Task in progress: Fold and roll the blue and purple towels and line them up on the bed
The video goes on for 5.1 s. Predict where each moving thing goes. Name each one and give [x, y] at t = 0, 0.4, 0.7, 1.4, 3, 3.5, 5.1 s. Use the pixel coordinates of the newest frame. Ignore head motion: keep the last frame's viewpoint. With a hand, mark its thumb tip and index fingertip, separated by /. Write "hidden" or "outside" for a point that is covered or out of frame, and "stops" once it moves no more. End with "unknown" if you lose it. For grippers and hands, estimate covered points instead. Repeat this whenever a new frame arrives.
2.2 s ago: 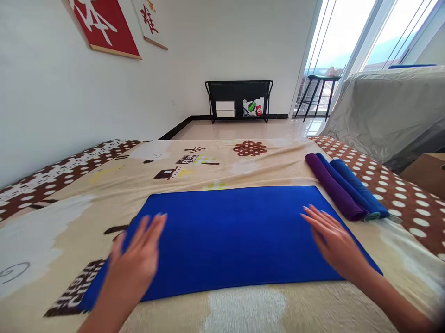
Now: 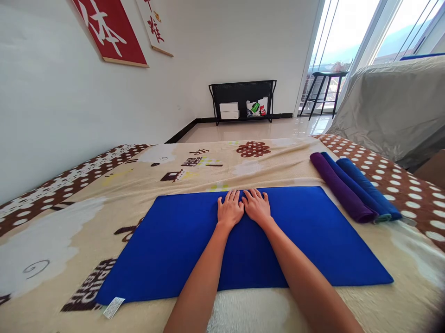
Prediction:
royal blue towel: [242, 237] [242, 237] [242, 237] [242, 237] [242, 237] [242, 236] [273, 209]
left hand: [244, 203]/[240, 193] [244, 203]/[240, 193] [243, 204]/[239, 193] [190, 201]/[186, 193] [136, 261]/[141, 231] [242, 190]/[239, 185] [150, 108]/[141, 110]
right hand: [244, 198]/[244, 191] [245, 198]/[246, 191] [248, 201]/[250, 192] [301, 193]/[301, 187] [355, 298]/[345, 271] [240, 300]/[233, 281] outside

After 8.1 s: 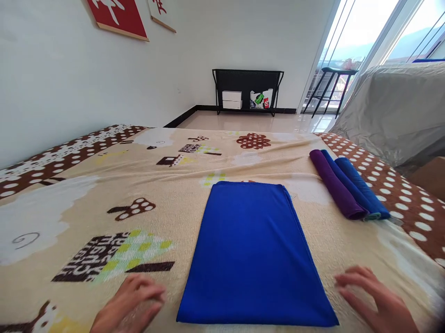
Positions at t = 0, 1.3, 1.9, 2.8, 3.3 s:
royal blue towel: [253, 245] [253, 241] [253, 240] stops

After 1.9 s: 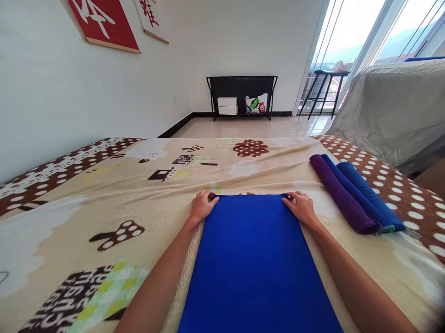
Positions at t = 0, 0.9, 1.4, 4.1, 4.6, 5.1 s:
left hand: [218, 197]/[214, 193] [220, 195]/[222, 187] [228, 205]/[224, 193] unknown
right hand: [284, 198]/[285, 196] [277, 192]/[280, 182] [269, 203]/[272, 191] unknown

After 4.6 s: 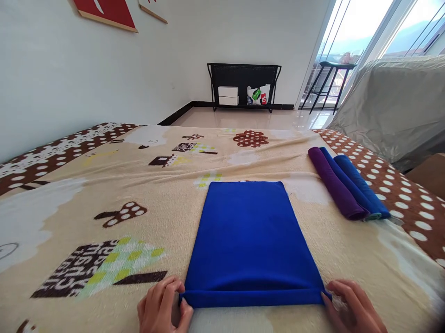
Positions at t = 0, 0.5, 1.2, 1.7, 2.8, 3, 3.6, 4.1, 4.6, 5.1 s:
left hand: [181, 298]/[187, 291] [202, 295]/[196, 294] [256, 323]/[268, 308] [207, 316]/[223, 294] unknown
right hand: [326, 299]/[327, 289] [305, 299]/[320, 292] [264, 330]/[249, 305] outside/[291, 288] [337, 307]/[326, 299] [336, 309]/[326, 299] [285, 302]/[270, 299] [279, 305]/[260, 287] [310, 296]/[300, 270] [323, 298]/[321, 286]

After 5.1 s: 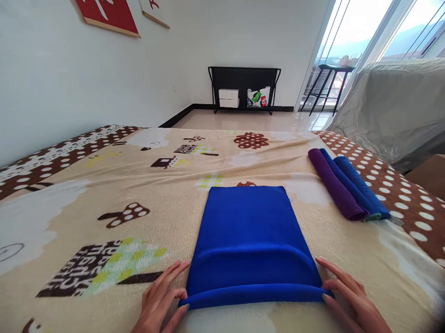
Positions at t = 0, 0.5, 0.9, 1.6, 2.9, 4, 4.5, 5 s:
left hand: [180, 300]/[187, 294] [229, 296]/[241, 285] [220, 283]/[224, 256] [182, 300]/[195, 284] [208, 291]/[219, 269] [187, 300]/[203, 282] [182, 293]/[194, 277] [232, 283]/[236, 258]
right hand: [324, 297]/[322, 286] [288, 301]/[271, 289] [293, 288]/[293, 256] [322, 295]/[313, 275] [301, 288]/[296, 260] [322, 293]/[313, 277] [323, 284]/[315, 273] [278, 283]/[277, 254]

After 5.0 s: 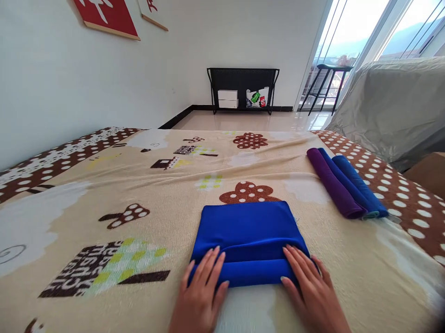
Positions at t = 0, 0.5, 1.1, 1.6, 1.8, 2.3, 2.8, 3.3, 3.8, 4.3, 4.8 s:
royal blue towel: [249, 244] [250, 244] [249, 244] [249, 242] [249, 245] [249, 245] [249, 241] [248, 262] [247, 255] stops
left hand: [231, 281]/[236, 256] [243, 282]/[253, 259] [232, 276]/[240, 254] [215, 263]/[214, 241] [244, 264]/[249, 243] [196, 267]/[201, 247] [186, 285]/[201, 267] [179, 298]/[193, 280] [214, 272]/[216, 249] [250, 265]/[247, 241] [189, 299]/[206, 281]
right hand: [276, 280]/[276, 253] [267, 279]/[257, 256] [274, 274]/[264, 250] [284, 265]/[289, 239] [271, 264]/[258, 243] [303, 264]/[301, 242] [316, 273]/[303, 256] [318, 285]/[306, 270] [287, 272]/[290, 244] [260, 265]/[262, 240] [318, 290]/[304, 270]

